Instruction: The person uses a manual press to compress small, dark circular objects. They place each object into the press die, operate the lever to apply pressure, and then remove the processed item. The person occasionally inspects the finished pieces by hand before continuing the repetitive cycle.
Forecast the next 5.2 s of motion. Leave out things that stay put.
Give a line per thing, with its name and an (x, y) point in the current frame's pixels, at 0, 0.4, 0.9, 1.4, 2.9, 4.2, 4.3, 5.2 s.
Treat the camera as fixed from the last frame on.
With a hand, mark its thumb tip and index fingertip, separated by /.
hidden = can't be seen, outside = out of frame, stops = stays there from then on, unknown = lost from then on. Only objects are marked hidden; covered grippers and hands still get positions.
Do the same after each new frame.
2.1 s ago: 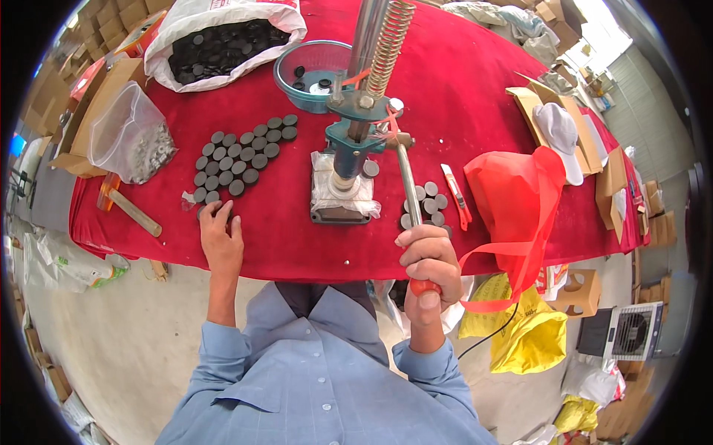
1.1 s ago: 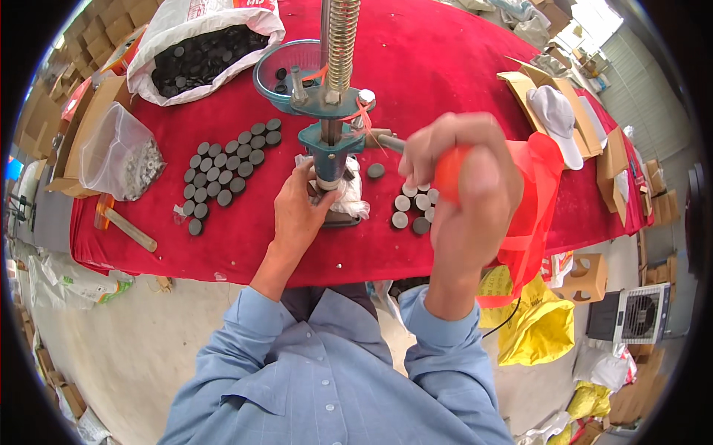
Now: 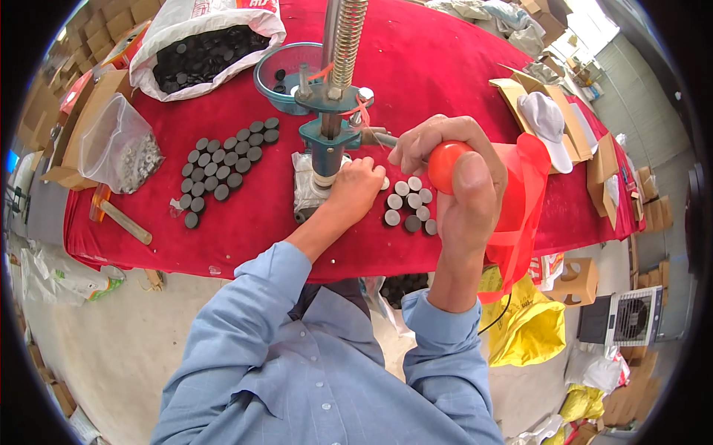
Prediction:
metal press lever with red ball knob: (450, 167) (453, 171) (452, 170) (453, 171) (405, 280) (411, 274) (422, 258) (452, 118)
small dark disc: (351, 195) (356, 219) (294, 199) (319, 186) hidden (364, 159) stops
small dark disc: (221, 192) (221, 192) (221, 192) (221, 192) (221, 191) hidden hidden (348, 160)
small dark disc: (234, 180) (234, 180) (234, 180) (234, 180) (234, 180) (237, 182) (237, 184) (313, 186)
left hand: (378, 183)/(378, 173) (368, 241)/(357, 202) (305, 210)/(292, 184) (338, 190)/(319, 158) (229, 208)/(222, 193) (244, 191)/(238, 179) (243, 189)/(238, 179) (329, 191)/(306, 163)
right hand: (473, 160)/(417, 150) (462, 168)/(415, 148) (471, 169)/(413, 148) (473, 170)/(414, 149) (407, 297)/(382, 264) (409, 292)/(386, 258) (423, 277)/(394, 242) (472, 93)/(413, 119)

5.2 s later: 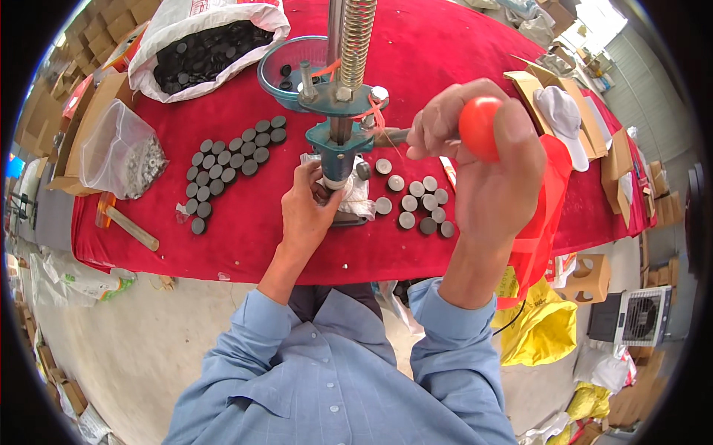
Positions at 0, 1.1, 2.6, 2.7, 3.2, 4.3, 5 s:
metal press lever with red ball knob: (483, 128) (481, 165) (464, 244) (442, 281) (442, 280) (424, 294) (481, 133)
small dark disc: (363, 170) (393, 173) hidden hidden hidden hidden hidden
small dark disc: (325, 189) (363, 173) hidden hidden hidden hidden hidden
small dark disc: (250, 167) (326, 188) hidden hidden hidden hidden hidden
small dark disc: (198, 226) (198, 226) (331, 193) hidden hidden hidden hidden
small dark disc: (204, 209) (204, 209) (204, 209) (204, 209) (220, 218) hidden (364, 171)
small dark disc: (192, 206) (192, 206) (192, 206) (192, 206) (192, 206) (200, 212) (332, 192)
left hand: (343, 193)/(318, 163) (347, 190)/(323, 158) (325, 193)/(305, 166) (303, 194)/(285, 170) (226, 220)/(213, 206) (214, 208)/(202, 195) (345, 193)/(321, 161)
right hand: (508, 101)/(438, 125) (499, 160)/(436, 158) (470, 253)/(423, 220) (440, 303)/(408, 260) (439, 305)/(412, 260) (424, 316)/(399, 276) (505, 112)/(438, 137)

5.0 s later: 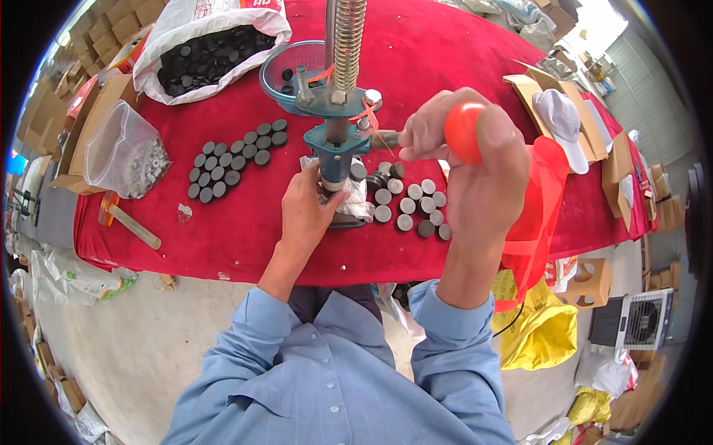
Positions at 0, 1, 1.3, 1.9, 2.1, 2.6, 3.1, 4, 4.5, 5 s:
metal press lever with red ball knob: (469, 132) (464, 119) (466, 128) (422, 289) (449, 250) (466, 66) (418, 292) (464, 204) (433, 279) (423, 286)
small dark disc: (328, 191) (367, 176) hidden hidden hidden hidden hidden hidden hidden hidden
small dark disc: (262, 158) (311, 192) (327, 191) (339, 186) (344, 185) (356, 181) hidden hidden hidden hidden
small dark disc: (232, 178) (232, 178) (232, 178) (233, 177) (238, 183) (325, 191) hidden hidden hidden hidden
small dark disc: (219, 189) (219, 189) (219, 189) (219, 189) (219, 189) (219, 189) (254, 191) (319, 196) hidden hidden
left hand: (343, 196)/(321, 164) (316, 199)/(303, 172) (337, 198)/(322, 164) (242, 187)/(231, 172) (245, 192)/(238, 179) (340, 196)/(325, 169) (249, 190)/(240, 178) (331, 200)/(313, 173) (310, 191)/(294, 172) (238, 187)/(208, 171)
right hand: (490, 111)/(429, 138) (475, 97)/(424, 129) (485, 108)/(432, 138) (420, 311)/(395, 268) (453, 272)/(411, 231) (478, 32)/(422, 77) (419, 315)/(393, 278) (471, 212)/(422, 191) (434, 304)/(406, 260) (433, 306)/(408, 262)

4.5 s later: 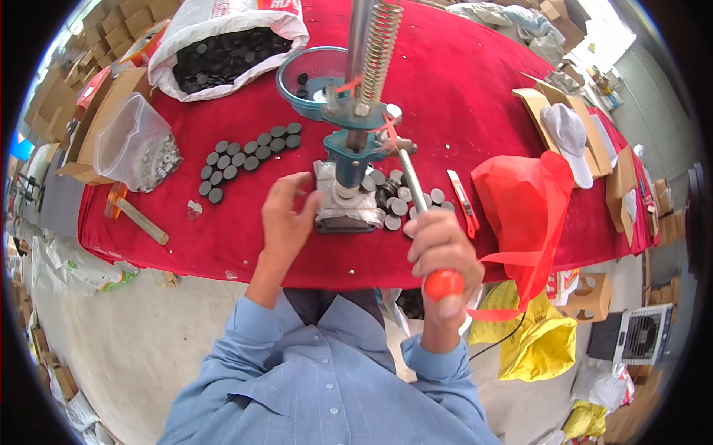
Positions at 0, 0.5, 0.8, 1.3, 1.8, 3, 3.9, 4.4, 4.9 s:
metal press lever with red ball knob: (443, 286) (431, 293) (433, 293) (431, 294) (441, 291) (426, 299) (480, 224) (425, 300) (425, 298)
small dark disc: (215, 196) (224, 199) (228, 202) (236, 205) (320, 208) hidden hidden hidden hidden
small dark disc: (205, 188) (205, 188) (205, 188) (205, 188) (205, 188) (244, 203) (342, 196) hidden hidden
small dark disc: (278, 131) (278, 131) (278, 131) (278, 131) (278, 131) (278, 131) (278, 131) (273, 157) (268, 183)
left hand: (322, 196)/(307, 176) (248, 187)/(219, 170) (240, 194)/(221, 176) (271, 224)/(263, 206) (324, 216)/(304, 179) (249, 210)/(240, 193) (352, 200)/(332, 168) (301, 143)/(295, 120) (300, 209)/(308, 180)
right hand: (444, 309)/(417, 267) (441, 312)/(417, 269) (445, 315)/(420, 270) (433, 318)/(414, 275) (435, 313)/(416, 270) (427, 322)/(401, 281) (497, 237)/(438, 212) (425, 322)/(402, 283) (426, 316)/(401, 283)

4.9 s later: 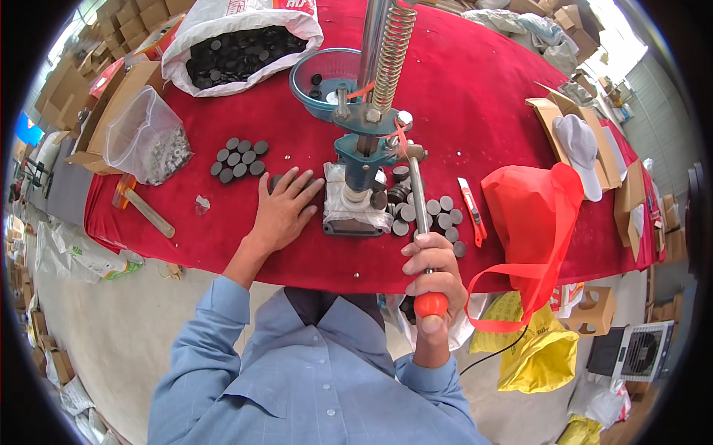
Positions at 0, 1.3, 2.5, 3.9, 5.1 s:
small dark disc: (275, 151) (275, 151) (275, 151) (275, 151) (283, 202)
left hand: (309, 208)/(319, 180) (300, 231)/(302, 213) (295, 206)/(293, 187) (281, 187)/(275, 175) (327, 203)/(316, 183)

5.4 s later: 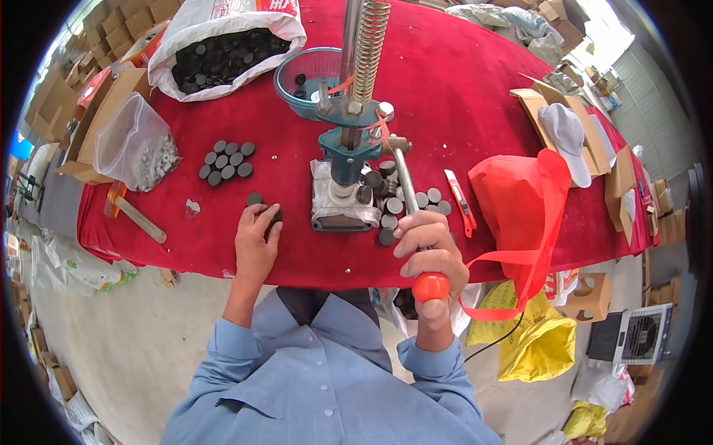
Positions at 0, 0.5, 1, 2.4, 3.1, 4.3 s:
metal press lever with red ball knob: (430, 288) (440, 280) (475, 210) (480, 119) (422, 298) (479, 168)
small dark disc: (254, 200) (254, 200) (254, 200) (330, 196) hidden hidden
small dark disc: (275, 215) (324, 198) (338, 194) hidden hidden hidden
small dark disc: (245, 169) (245, 169) (245, 169) (245, 169) (245, 169) (334, 194)
left hand: (280, 226)/(275, 209) (327, 207)/(310, 177) (350, 200)/(333, 166) (346, 202)/(324, 170) (320, 199)/(304, 171) (345, 203)/(325, 168)
right hand: (426, 310)/(403, 270) (438, 304)/(410, 262) (490, 218)/(432, 201) (502, 91)/(431, 106) (423, 319)/(398, 285) (498, 156)/(442, 156)

